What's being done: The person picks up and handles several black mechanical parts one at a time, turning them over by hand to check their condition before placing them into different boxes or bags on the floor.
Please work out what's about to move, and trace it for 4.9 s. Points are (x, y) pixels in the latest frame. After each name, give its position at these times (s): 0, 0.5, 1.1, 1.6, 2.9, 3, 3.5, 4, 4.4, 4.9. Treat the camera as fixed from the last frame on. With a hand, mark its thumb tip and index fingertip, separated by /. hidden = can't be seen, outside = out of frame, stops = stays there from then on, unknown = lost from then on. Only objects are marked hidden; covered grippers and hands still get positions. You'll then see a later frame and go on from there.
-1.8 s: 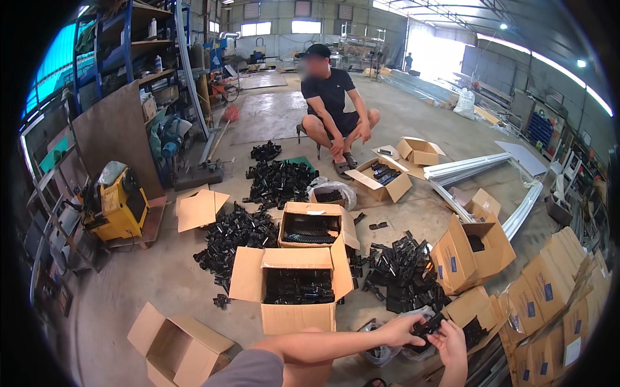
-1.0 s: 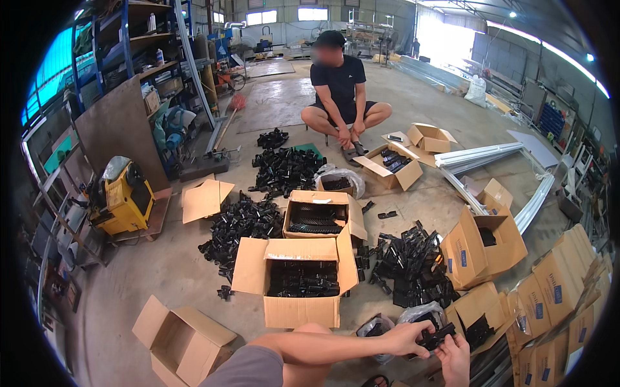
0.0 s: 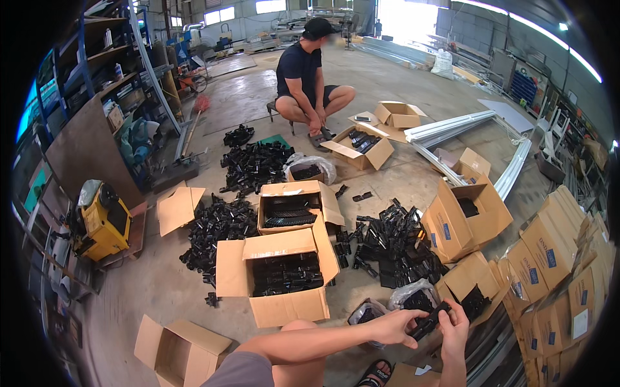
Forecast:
black metal pipe clamp: (429, 322) (427, 327) (418, 317) (415, 322) (393, 288) (392, 286) (386, 291) (391, 293) (393, 290) (389, 299)
left hand: (413, 345)/(426, 316) (416, 352)/(423, 335) (403, 342)/(408, 329) (400, 346)/(410, 326) (380, 302)/(396, 271) (377, 301)/(394, 270) (372, 308)/(388, 276) (371, 308)/(393, 278) (371, 304)/(391, 274) (373, 310)/(394, 281)
right hand: (442, 311)/(446, 299) (440, 313)/(441, 303) (425, 314)/(434, 293) (428, 316)/(433, 302) (409, 307)/(411, 307) (410, 305)/(411, 305) (415, 300)/(417, 300) (422, 307)/(420, 305) (419, 290)/(424, 279) (399, 294)/(399, 290)

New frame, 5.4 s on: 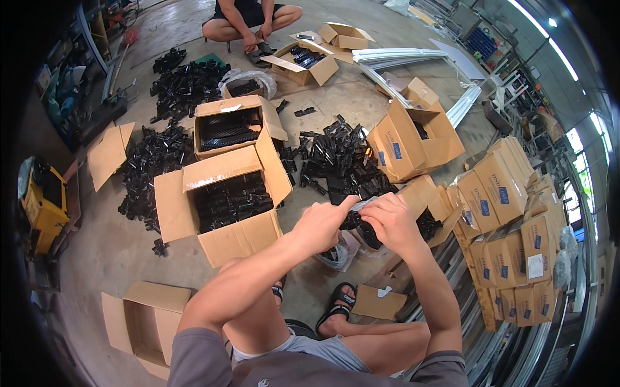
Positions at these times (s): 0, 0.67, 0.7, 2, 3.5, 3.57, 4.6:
black metal pipe clamp: (353, 219) (352, 209) (351, 210) (357, 213) (345, 201) (340, 198) (354, 200)
left hand: (333, 230)/(353, 199) (336, 226)/(351, 199) (335, 227)/(350, 199) (345, 236)/(358, 198) (341, 212)/(334, 180) (336, 212)/(328, 180) (349, 213)/(348, 181)
right hand: (368, 216)/(366, 214) (384, 199)/(383, 189) (378, 200)/(377, 190) (377, 200)/(377, 198) (315, 246)/(317, 244) (309, 247)/(312, 244) (348, 236)/(344, 235)

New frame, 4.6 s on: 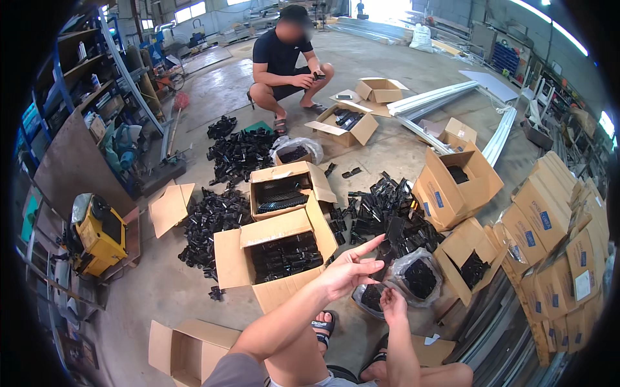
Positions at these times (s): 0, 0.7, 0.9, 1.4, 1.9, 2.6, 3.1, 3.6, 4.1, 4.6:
black metal pipe clamp: (386, 253) (394, 255) (393, 255) (393, 258) (392, 259) (395, 264) (397, 266) (396, 267) (393, 271) (372, 270)
left hand: (379, 264)/(381, 237) (384, 278)/(385, 245) (386, 279)/(386, 245) (387, 281)/(387, 245) (386, 281)/(389, 247) (387, 285)/(390, 251) (388, 288)/(392, 254) (387, 288)/(392, 254) (382, 291)/(389, 257) (360, 288)/(374, 260)
right hand: (395, 287)/(391, 287) (411, 257)/(411, 252) (407, 255)/(409, 251) (406, 254)/(404, 253) (405, 259)/(405, 257) (412, 259)/(408, 264) (408, 267)/(408, 267) (410, 265)/(409, 265) (408, 269)/(406, 274) (415, 264)/(410, 268)

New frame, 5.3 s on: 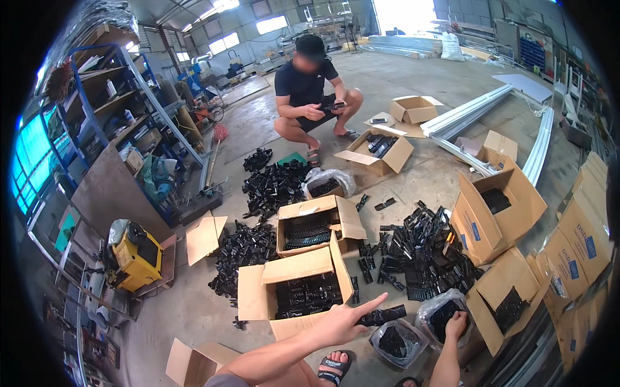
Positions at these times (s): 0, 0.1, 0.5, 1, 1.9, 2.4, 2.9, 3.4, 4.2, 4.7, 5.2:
black metal pipe clamp: (381, 316) (395, 311) (387, 318) (388, 333) (374, 331) (375, 331) (378, 333) (378, 334) (386, 317) (368, 309) (373, 296)
left hand: (365, 330)/(387, 291) (369, 329)/(391, 289) (373, 330)/(390, 283) (365, 340)/(392, 298) (368, 334)/(386, 289) (366, 332)/(386, 289) (370, 333)/(387, 291) (370, 332)/(387, 291) (373, 328)/(376, 302) (372, 315)/(364, 307) (363, 316)/(360, 307)
right hand: (458, 312)/(460, 313) (464, 314)/(463, 315) (449, 326)/(445, 325) (423, 335)/(423, 327) (379, 334)/(379, 328) (379, 332)/(378, 328) (376, 330)/(381, 328) (379, 331)/(379, 327) (412, 321)/(412, 320) (400, 350)/(394, 349) (395, 332)/(396, 318)

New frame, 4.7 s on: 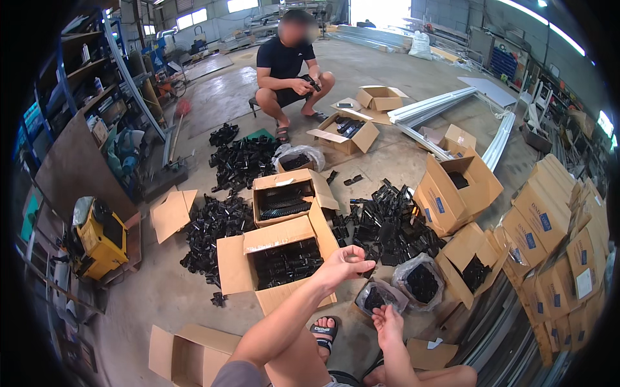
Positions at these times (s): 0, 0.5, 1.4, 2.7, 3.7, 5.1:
black metal pipe clamp: (369, 259) (376, 244) (377, 244) (385, 253) (370, 240) (274, 276)
left hand: (373, 264)/(364, 259) (371, 262)/(365, 256) (375, 265)/(365, 256) (380, 267)/(372, 258) (363, 263)/(368, 251) (263, 284)/(264, 270)
right hand: (388, 306)/(381, 307) (399, 275)/(398, 263) (386, 263)/(387, 253) (391, 266)/(393, 262) (405, 264)/(398, 279) (390, 306)/(389, 306)

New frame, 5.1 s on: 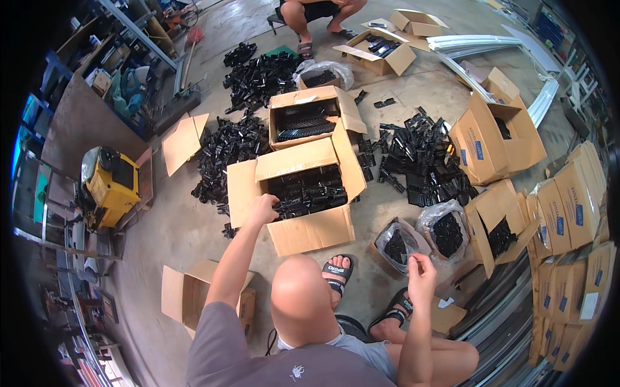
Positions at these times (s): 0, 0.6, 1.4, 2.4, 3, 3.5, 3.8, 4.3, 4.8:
black metal pipe clamp halves: hidden hidden hidden (415, 192) (385, 221) (437, 236) (438, 246) (436, 242) (446, 247)
left hand: (276, 215)/(277, 199) (278, 203)/(286, 193) (304, 214)/(303, 202) (378, 259)/(381, 249) (381, 236)/(374, 214) (430, 247)/(432, 237) (435, 263)/(437, 247) (431, 233)/(432, 231) (437, 269)/(444, 243)
right hand: (412, 259)/(411, 257) (411, 258)/(411, 256) (409, 202)/(410, 201) (405, 195)/(408, 196) (376, 234)/(387, 234) (443, 249)/(445, 238) (448, 249)/(446, 242) (463, 235)/(449, 227) (471, 237)/(459, 224)

